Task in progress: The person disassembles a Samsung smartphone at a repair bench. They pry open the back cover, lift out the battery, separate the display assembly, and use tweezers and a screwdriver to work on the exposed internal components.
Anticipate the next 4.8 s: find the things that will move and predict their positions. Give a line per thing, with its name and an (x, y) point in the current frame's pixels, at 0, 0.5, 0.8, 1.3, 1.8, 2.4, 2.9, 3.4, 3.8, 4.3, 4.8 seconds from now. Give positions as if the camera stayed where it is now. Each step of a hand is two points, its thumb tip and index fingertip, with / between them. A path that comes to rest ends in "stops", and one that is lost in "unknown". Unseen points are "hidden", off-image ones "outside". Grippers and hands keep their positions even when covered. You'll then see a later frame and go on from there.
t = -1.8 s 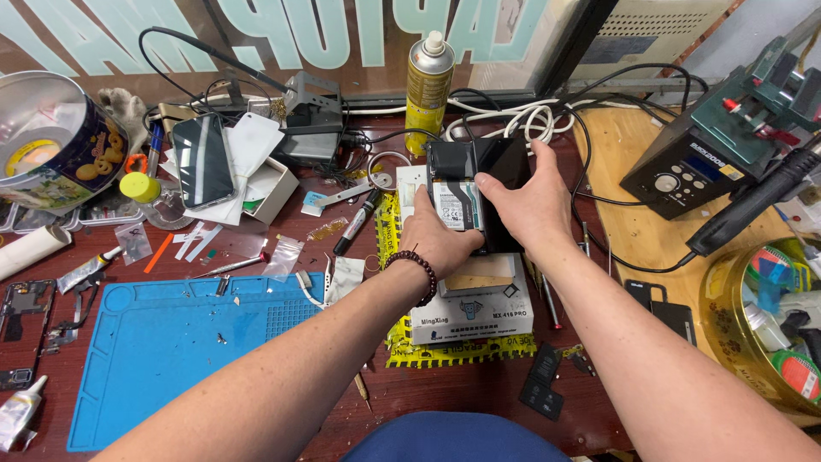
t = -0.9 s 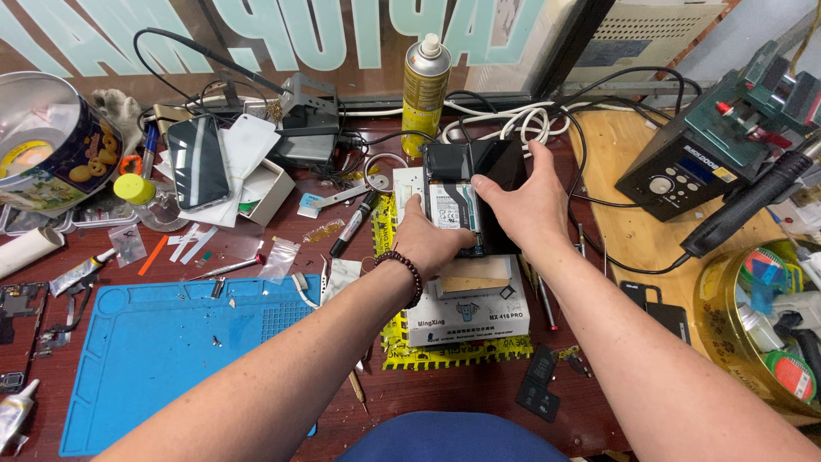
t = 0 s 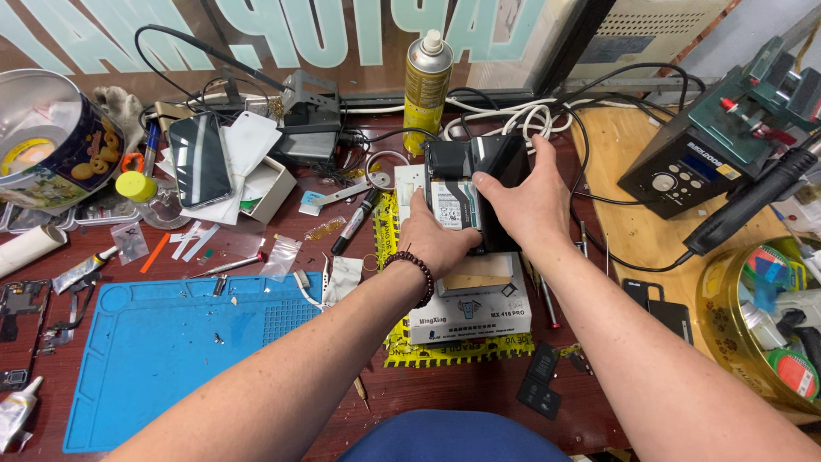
opened smartphone with orange flex cable: (499, 193) (501, 192) (505, 193) (503, 187) (500, 191) (500, 191) (500, 191) (500, 193) (507, 190) (547, 167) (531, 176)
left hand: (474, 239)/(414, 192) (470, 234)/(417, 202) (468, 237)/(410, 200) (471, 238)/(418, 201) (471, 239)/(412, 200) (471, 237)/(426, 204) (476, 237)/(421, 202) (475, 237)/(413, 195) (463, 228)/(419, 202) unknown
right hand: (479, 179)/(539, 135) (480, 179)/(538, 139) (482, 179)/(538, 142) (481, 173)/(540, 134) (479, 176)/(536, 138) (480, 177)/(538, 137) (479, 178)/(538, 138) (478, 178)/(538, 138) (488, 171)/(530, 147) (589, 105)/(512, 142) (574, 119)/(489, 144)

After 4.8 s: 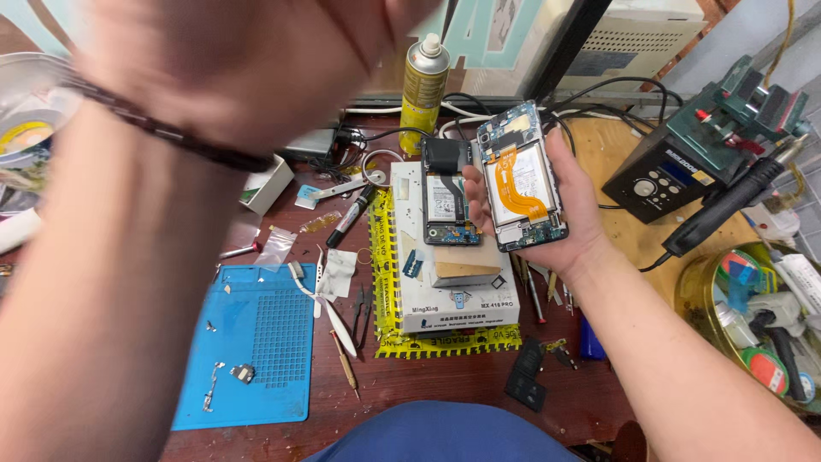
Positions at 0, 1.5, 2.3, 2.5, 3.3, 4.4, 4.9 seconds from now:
opened smartphone with orange flex cable: (521, 177) (389, 215) (396, 232) (398, 224) (410, 215) (402, 197) (417, 205)
right hand: (562, 125)/(482, 146) (504, 213)/(504, 188) (485, 250)/(485, 220) (480, 241)/(479, 219) (452, 251)/(447, 236) (474, 191)/(473, 197) (461, 192)/(472, 203)

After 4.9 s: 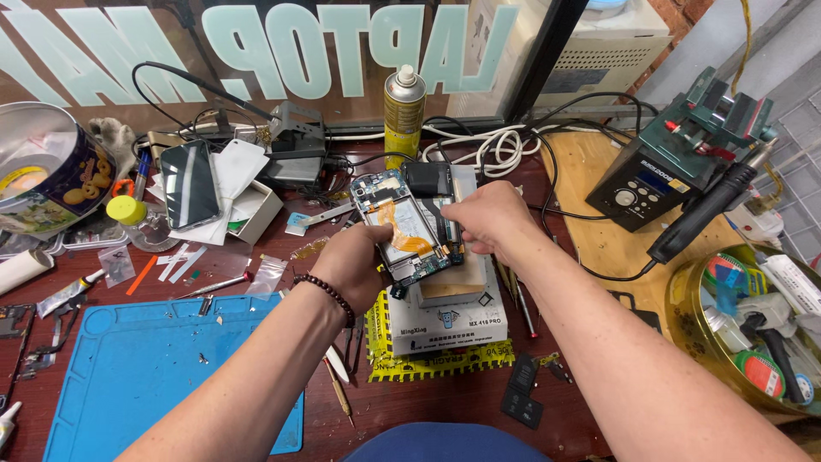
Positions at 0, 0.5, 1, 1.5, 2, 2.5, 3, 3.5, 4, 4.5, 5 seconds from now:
opened smartphone with orange flex cable: (400, 227) (404, 229) (390, 226) (431, 222) (428, 233) stops
opened smartphone with black flex cable and black flap: (434, 212) (437, 209) (449, 202) (491, 188) (498, 206) (485, 209) (466, 207) (471, 215) (473, 214) (493, 200) (523, 147)
left hand: (388, 227)/(405, 221) (395, 229)/(405, 220) (380, 223)/(393, 215) (426, 219)/(419, 224) (411, 160)/(415, 199) (407, 124)/(415, 142) (432, 168)/(413, 133) (451, 212)/(449, 191) (464, 217)/(451, 199) (456, 121)/(446, 136) (508, 135)/(503, 164)
right hand: (445, 212)/(457, 221) (442, 219)/(457, 217) (461, 209)/(468, 208) (508, 194)/(504, 189) (523, 208)/(513, 195) (506, 200)/(498, 196) (490, 200)/(482, 197) (491, 197)/(484, 189) (495, 197)/(487, 190) (518, 192)/(508, 183) (522, 174)/(530, 166)

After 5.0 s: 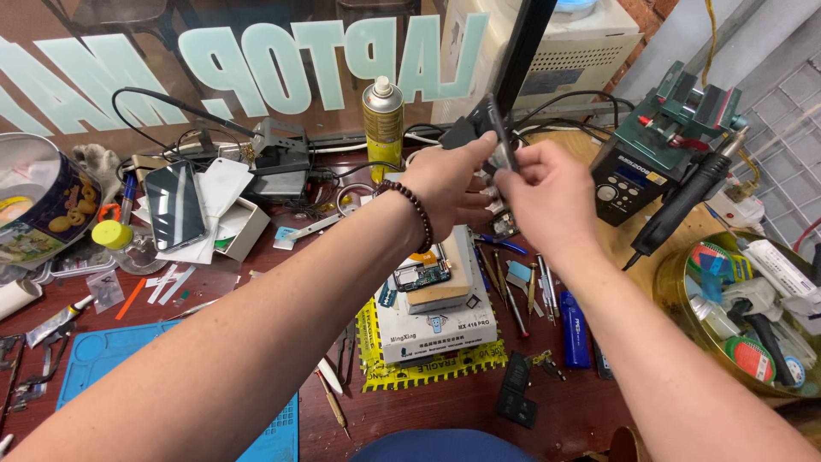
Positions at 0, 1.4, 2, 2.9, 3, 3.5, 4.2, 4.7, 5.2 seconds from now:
opened smartphone with black flex cable and black flap: (496, 148) (463, 213) (453, 204) (459, 221) stops
left hand: (484, 137)/(482, 166) (425, 257)/(419, 263) (426, 267)/(416, 268) (435, 263)/(419, 265) (435, 264)/(418, 264) (433, 267)/(417, 264) (438, 270)/(417, 268) stops
right hand: (500, 174)/(507, 166) (478, 217)/(468, 209) (470, 213)/(461, 202) (473, 225)/(464, 215) (474, 226)/(464, 215) stops

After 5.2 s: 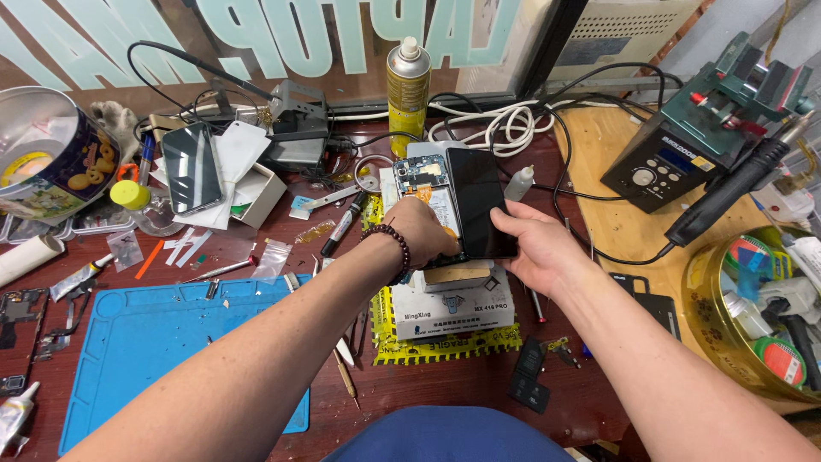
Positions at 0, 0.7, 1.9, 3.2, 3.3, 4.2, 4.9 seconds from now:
left hand: (455, 251)/(435, 249) (400, 201)/(394, 203) (416, 197)/(412, 188) (420, 187)/(410, 185) (421, 187)/(411, 186) (419, 187)/(418, 188) (437, 224)/(412, 207)
right hand: (496, 210)/(486, 198) (494, 207)/(486, 198) (472, 197)/(509, 189) (469, 196)/(516, 181) (469, 197)/(516, 181) (446, 183)/(528, 134) (451, 183)/(534, 134)

